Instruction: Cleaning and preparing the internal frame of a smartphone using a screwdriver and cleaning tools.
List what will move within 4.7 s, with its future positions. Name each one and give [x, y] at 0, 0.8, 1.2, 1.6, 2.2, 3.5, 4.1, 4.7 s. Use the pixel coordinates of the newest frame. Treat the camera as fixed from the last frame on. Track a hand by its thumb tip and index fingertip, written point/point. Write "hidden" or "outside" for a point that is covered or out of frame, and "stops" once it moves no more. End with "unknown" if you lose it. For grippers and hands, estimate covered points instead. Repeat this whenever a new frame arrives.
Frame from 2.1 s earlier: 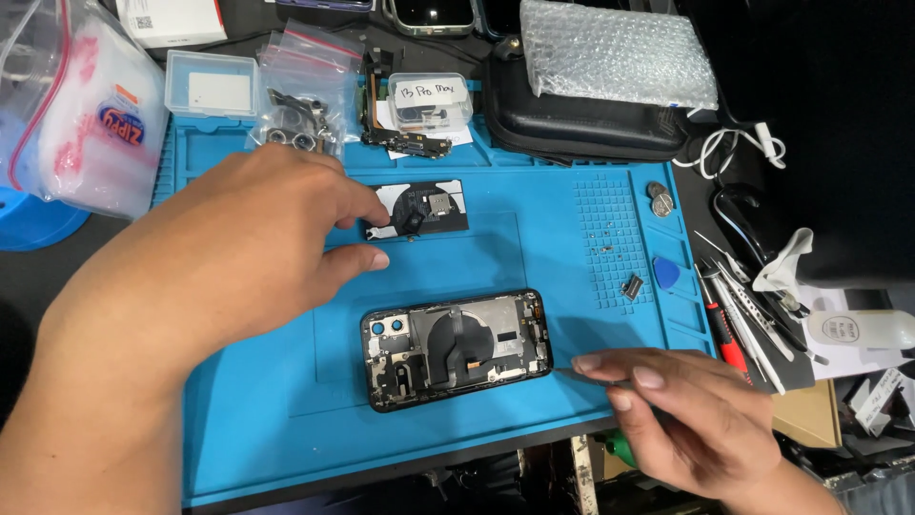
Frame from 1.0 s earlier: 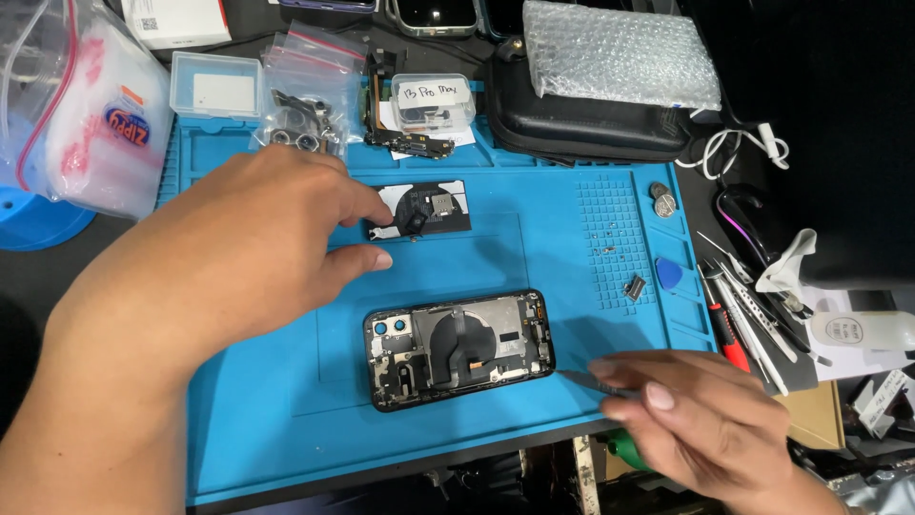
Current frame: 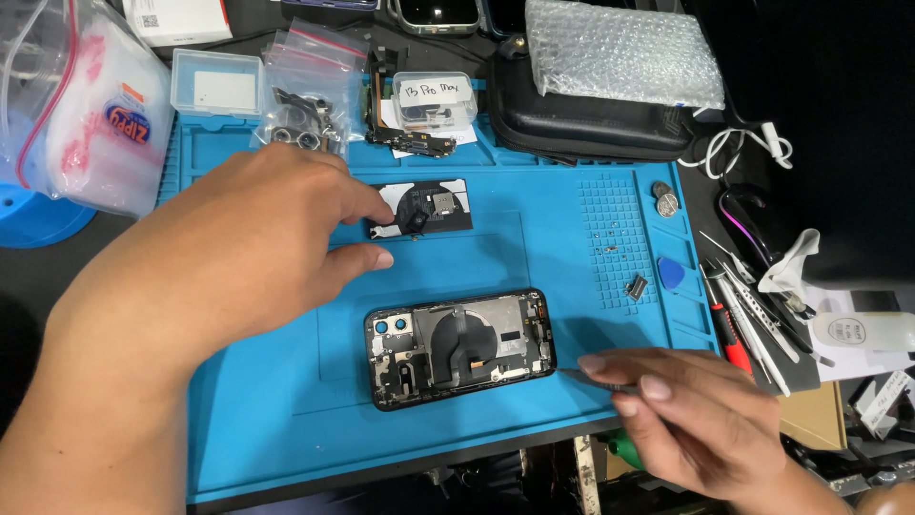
silver precision screwdriver: [623, 388] [688, 309] [681, 324] [663, 316] [646, 304] [854, 471] outside [874, 499]
left hand: [377, 264]/[379, 219] [375, 265]/[378, 222] [378, 265]/[382, 229] [381, 265]/[382, 232] [382, 265]/[383, 237] [390, 268]/[385, 239] [373, 255]/[372, 225] [346, 249]/[353, 210]
right hand: [620, 411]/[639, 374] [678, 328]/[714, 313] [668, 338]/[656, 308] [655, 321]/[630, 262] [645, 320]/[616, 254] [788, 435]/[754, 385] [849, 492]/[769, 401] [813, 466]/[765, 383]

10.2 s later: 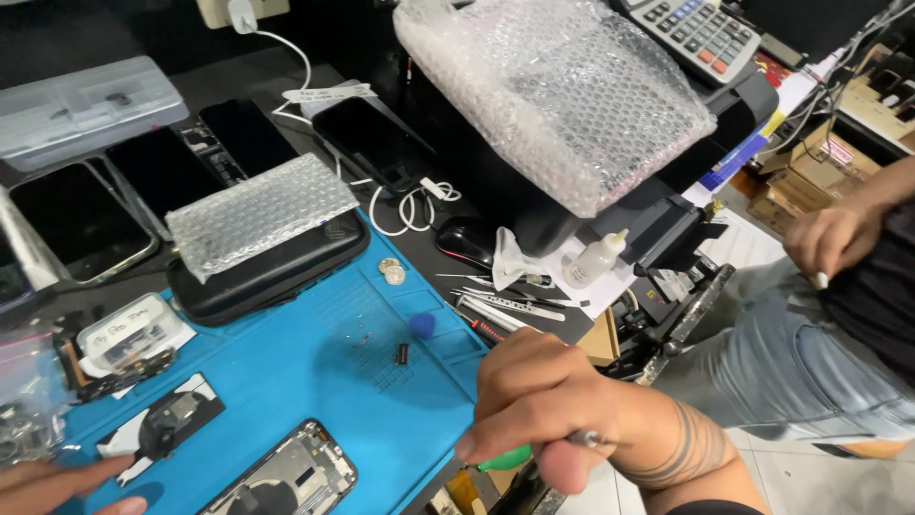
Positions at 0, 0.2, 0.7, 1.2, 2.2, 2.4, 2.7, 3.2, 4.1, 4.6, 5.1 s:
opened smartphone frame: [274, 489] [274, 489] [274, 489] [274, 489] [274, 489] [274, 489] [272, 506] [278, 508] [276, 502] stops
silver precision screwdriver: [586, 438] [507, 484] [449, 405] [547, 304] [386, 380] [435, 397] [434, 401] [463, 395] [512, 292] [495, 340] [495, 351]
left hand: [155, 486]/[138, 450] [154, 495]/[149, 455] [155, 490]/[146, 445] [159, 492]/[156, 447] [164, 497]/[164, 460] outside/[193, 470] outside/[227, 512] outside/[243, 494] outside/[239, 480] stops
right hand: [571, 477]/[462, 452] [468, 514]/[409, 485] [417, 447]/[384, 403] [562, 362]/[510, 310] [355, 417]/[338, 409] [390, 419]/[380, 412] [398, 424]/[380, 411] [413, 419]/[392, 401] [519, 311]/[485, 284] [506, 353]/[493, 337] [514, 339]/[515, 326]

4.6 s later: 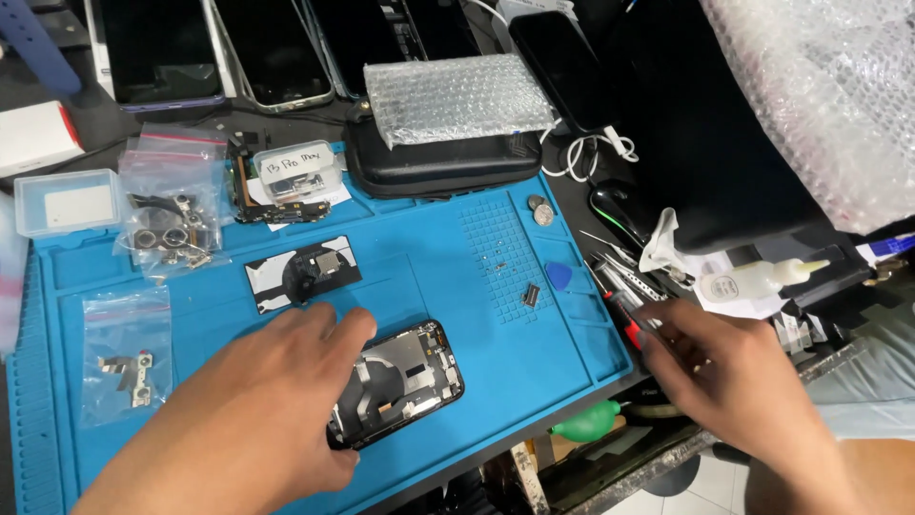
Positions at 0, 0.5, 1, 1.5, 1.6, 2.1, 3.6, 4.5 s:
opened smartphone frame: [380, 389] [378, 390] [376, 390] [375, 388] [375, 387] [374, 384] [387, 392] [383, 414]
thin metal scraper tool: hidden hidden hidden hidden hidden hidden [538, 343] [664, 275]
left hand: [337, 464]/[359, 356] [341, 466]/[356, 358] [344, 473]/[355, 353] [343, 465]/[360, 349] [342, 464]/[363, 346] [340, 464]/[354, 358] [386, 447]/[393, 299] [417, 473]/[389, 316]
right hand: [650, 341]/[640, 320] [661, 330]/[665, 318] [655, 313]/[648, 304] [662, 280]/[648, 268] [650, 275]/[642, 265] [647, 283]/[644, 263] [565, 357]/[547, 319] [661, 289]/[654, 263]

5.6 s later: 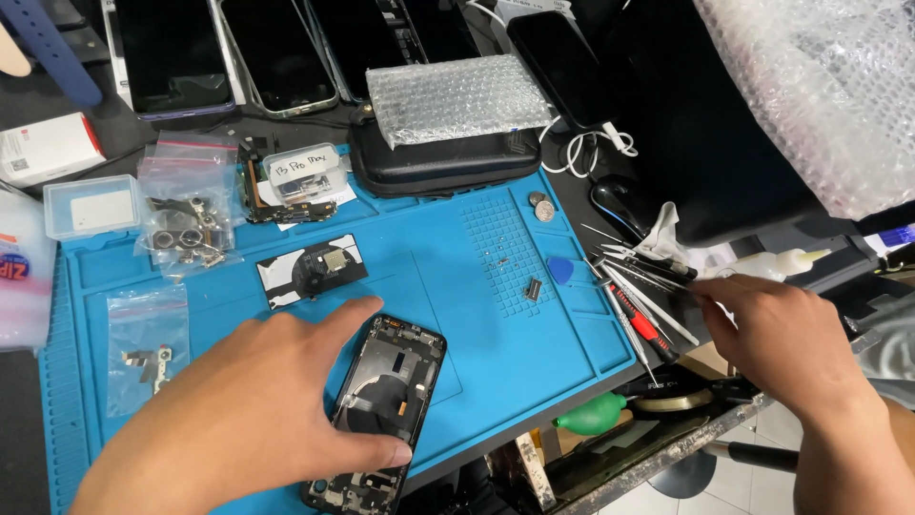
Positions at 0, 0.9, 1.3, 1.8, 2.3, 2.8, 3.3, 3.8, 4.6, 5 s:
thin metal scraper tool: hidden [499, 358] [481, 375] [477, 372] [475, 372] [478, 372] [481, 376] [475, 367] [476, 340] [478, 324]
left hand: [403, 456]/[377, 310] [391, 489]/[388, 313] [342, 380]/[389, 310] [344, 385]/[387, 325] [343, 387]/[385, 330] [343, 386]/[387, 328] [337, 384]/[392, 322] [310, 386]/[361, 361] [326, 371]/[350, 376] [355, 363]/[305, 365]
right hand: [715, 306]/[701, 288] [491, 369]/[463, 365] [472, 378]/[455, 373] [467, 377]/[447, 371] [473, 373]/[448, 368] [467, 376]/[448, 369] [464, 370]/[445, 362] [457, 364]/[442, 356] [460, 351]/[451, 342] [462, 340]/[459, 331]

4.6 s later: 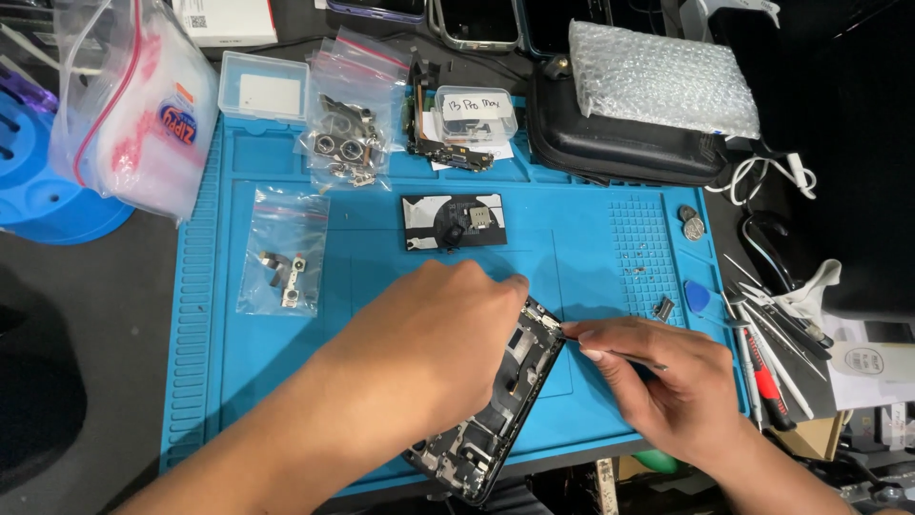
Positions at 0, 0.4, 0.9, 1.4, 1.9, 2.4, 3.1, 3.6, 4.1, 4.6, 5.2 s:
opened smartphone frame: [493, 401] [504, 407] [507, 407] [509, 411] [497, 409] [502, 407] [501, 411] [501, 412] [496, 404] [503, 413] [510, 416]
thin metal scraper tool: [615, 352] [619, 335] [620, 334] [616, 344] [611, 382] [604, 386] [600, 387] [611, 364] [653, 367] [612, 364] [599, 378]
left hand: [446, 336]/[470, 348] [486, 338]/[449, 327] [483, 325]/[446, 308] [487, 330]/[448, 320] [479, 342]/[522, 292] [485, 353]/[498, 328] [485, 355]/[495, 331] [487, 354]/[499, 328] [488, 342]/[500, 324] [493, 352]/[508, 326] [497, 355]/[495, 354]
right hand: [592, 357]/[583, 345] [596, 346]/[593, 335] [592, 346]/[591, 334] [588, 352]/[585, 336] [588, 375]/[580, 364] [584, 381]/[575, 366] [592, 385]/[573, 365] [586, 363]/[582, 351] [629, 371]/[617, 361] [577, 364]/[571, 339] [581, 360]/[576, 351]

